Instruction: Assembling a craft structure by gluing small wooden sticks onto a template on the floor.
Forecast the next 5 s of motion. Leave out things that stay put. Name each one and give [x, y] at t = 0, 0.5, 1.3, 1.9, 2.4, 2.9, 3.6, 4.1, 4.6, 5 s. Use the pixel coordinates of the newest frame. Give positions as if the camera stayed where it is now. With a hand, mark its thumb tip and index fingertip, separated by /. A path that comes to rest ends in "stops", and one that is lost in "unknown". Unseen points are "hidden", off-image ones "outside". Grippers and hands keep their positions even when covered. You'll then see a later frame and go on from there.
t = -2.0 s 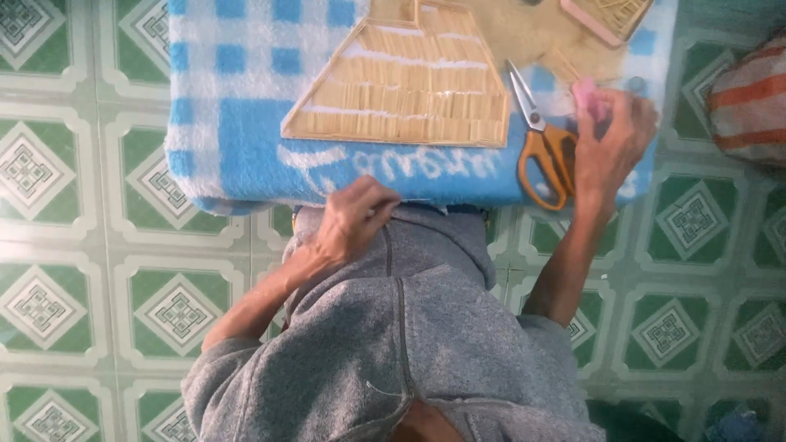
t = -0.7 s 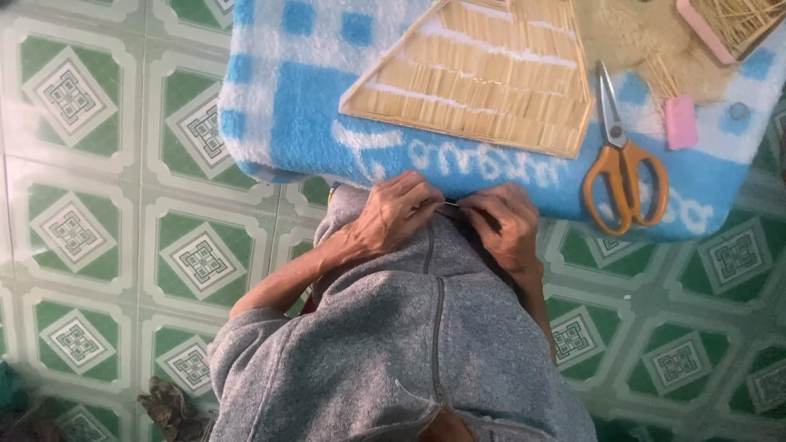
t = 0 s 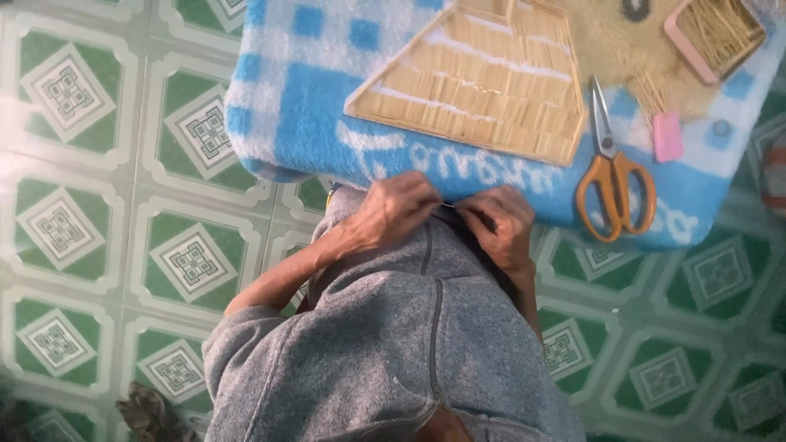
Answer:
left hand: [436, 201]/[435, 202] [410, 174]/[410, 189] [357, 94]/[357, 97] [363, 93]/[359, 104] [366, 91]/[361, 101] [367, 95]/[362, 102] [367, 96]/[361, 103] [368, 95]/[362, 103] [356, 80]/[356, 78] [369, 92]/[367, 85]
right hand: [459, 205]/[460, 206] [454, 200]/[456, 193] [466, 183]/[470, 176] stops

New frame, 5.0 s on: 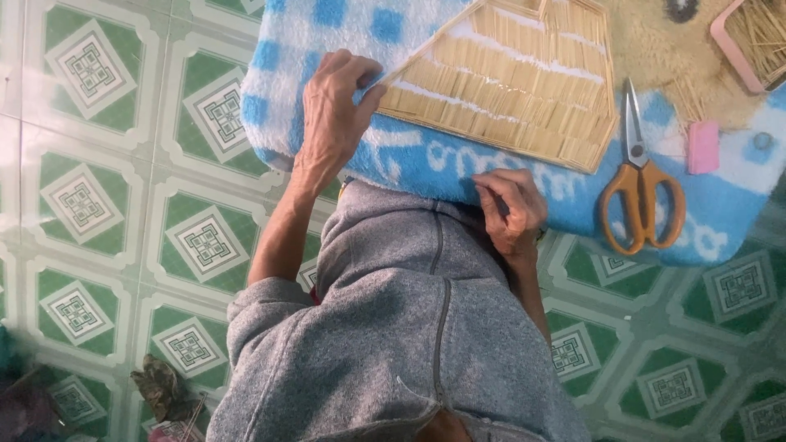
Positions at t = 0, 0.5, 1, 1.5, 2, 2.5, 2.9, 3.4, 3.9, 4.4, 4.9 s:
left hand: [379, 85]/[378, 78] [384, 85]/[383, 76] [405, 114]/[400, 110] [407, 115]/[403, 109] [408, 96]/[399, 95] [407, 83]/[407, 85] [409, 95]/[404, 92] [367, 118]/[361, 122] [143, 135]/[122, 105] [382, 130]/[376, 119] [383, 123]/[381, 119]
right hand: [477, 182]/[479, 178] [475, 181]/[478, 176] [473, 180]/[476, 175] [475, 181]/[477, 176] [475, 181]/[477, 176] [477, 180]/[480, 175] [453, 118]/[456, 118] [440, 111]/[446, 111] [453, 103]/[457, 108] [435, 111]/[443, 103] [441, 114]/[445, 114]

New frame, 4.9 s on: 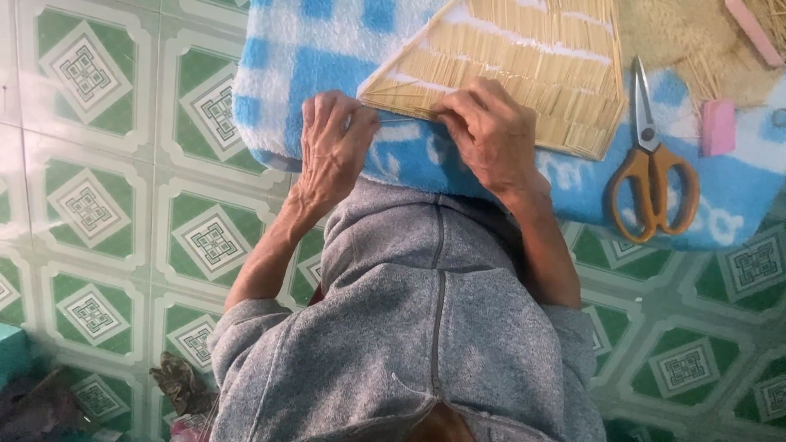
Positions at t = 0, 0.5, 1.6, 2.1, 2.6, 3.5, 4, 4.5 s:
thin wooden stick: [391, 120] [393, 108] [412, 113] [415, 114] [415, 114] [409, 113] [384, 110] [382, 110]
left hand: [378, 121]/[375, 116] [364, 96]/[370, 97] [398, 107]/[396, 95] [394, 108]/[395, 102] [391, 111]/[394, 101] [385, 104]/[387, 95] [354, 109]/[348, 103] [361, 109]/[356, 104]
right hand: [438, 109]/[442, 109] [432, 110]/[441, 111] [442, 111]/[445, 115] [441, 114]/[443, 118] [443, 112]/[446, 116] [429, 110]/[438, 116] [406, 107]/[416, 112] [405, 104]/[412, 109]

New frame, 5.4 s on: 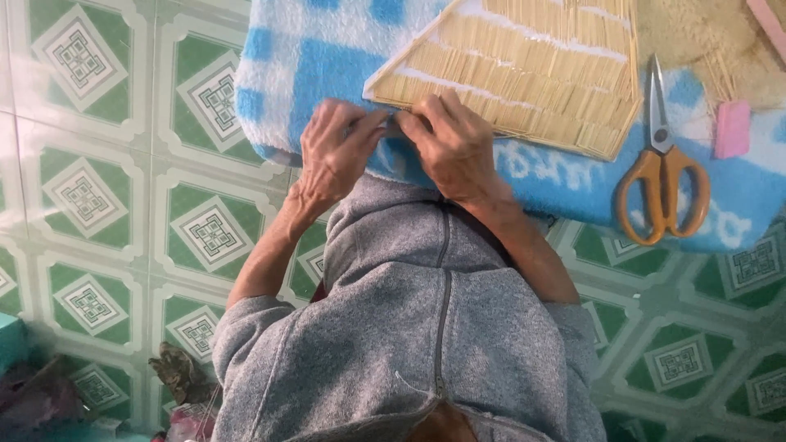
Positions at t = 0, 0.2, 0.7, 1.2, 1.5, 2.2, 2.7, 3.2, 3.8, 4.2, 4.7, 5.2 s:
thin wooden stick: [391, 118] [394, 122] [388, 127] [390, 103] [387, 98] [388, 95] [404, 99] [401, 103] [400, 106] stops
left hand: [381, 123]/[382, 115] [383, 124]/[385, 116] [372, 125]/[376, 124] [376, 105]/[368, 84] [376, 100]/[370, 82] [376, 97]/[375, 83] [382, 95]/[382, 87] [383, 96]/[382, 90] stops
right hand: [402, 114]/[409, 128] [404, 121]/[411, 135] [407, 122]/[413, 135] [408, 96]/[411, 100] [403, 94]/[404, 97] [403, 91]/[404, 94] [425, 86]/[433, 92] [421, 105]/[423, 102] [418, 104]/[422, 106] [417, 100]/[422, 107] [418, 101]/[421, 108] [435, 92]/[444, 104]

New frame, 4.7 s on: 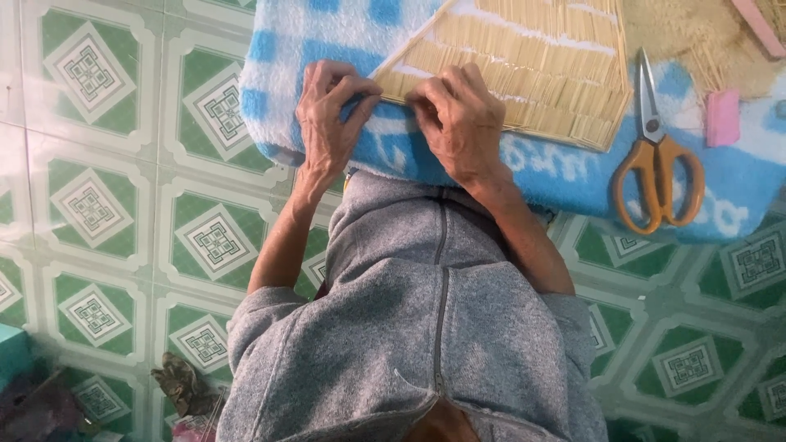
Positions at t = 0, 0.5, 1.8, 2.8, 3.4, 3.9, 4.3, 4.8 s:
thin wooden stick: hidden hidden [507, 134] [506, 144] [506, 144] [503, 150] [497, 155] [490, 161]
left hand: [378, 96]/[375, 90] [380, 93]/[377, 89] [379, 87]/[373, 89] [473, 144]/[474, 145] [503, 158]/[482, 155] [479, 148]/[483, 157] [469, 160]/[482, 170] [496, 161]/[504, 150]
right hand: [414, 95]/[417, 100] [431, 85]/[440, 95] [536, 124]/[536, 127] [534, 161]/[535, 161] [524, 168]/[530, 174] [560, 170]/[562, 174] [498, 160]/[500, 169] [498, 166]/[497, 165]

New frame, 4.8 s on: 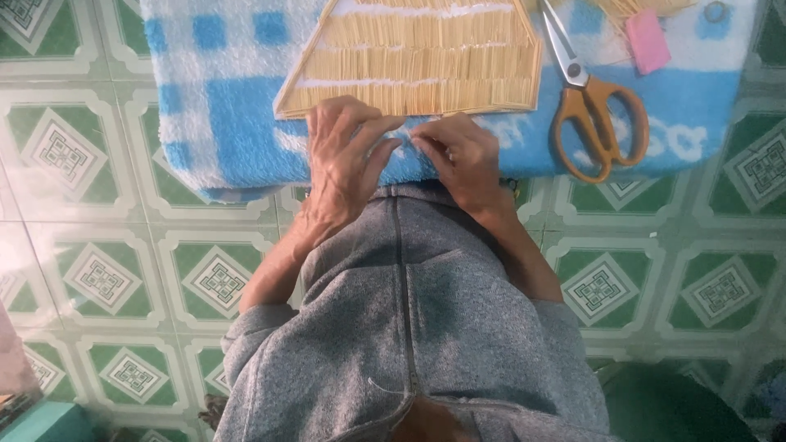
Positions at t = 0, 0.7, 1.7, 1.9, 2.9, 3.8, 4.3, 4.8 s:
thin wooden stick: [409, 134] [432, 146] [449, 142] stops
thin wooden stick: hidden hidden [376, 121] [375, 119] [455, 137] [412, 111] [426, 108] [425, 105]
left hand: [401, 133]/[403, 121] [410, 141]/[415, 152] [354, 114]/[360, 110] [347, 113]/[357, 110] [445, 143]/[444, 147] [405, 111]/[404, 107] [398, 107]/[401, 103] [400, 107]/[400, 104]
right hand: [418, 136]/[416, 136] [449, 136]/[450, 143] [460, 132]/[460, 131] [460, 134]/[460, 131] [521, 136]/[517, 134] [414, 100]/[424, 102] [447, 95]/[457, 90] [447, 99]/[450, 98]

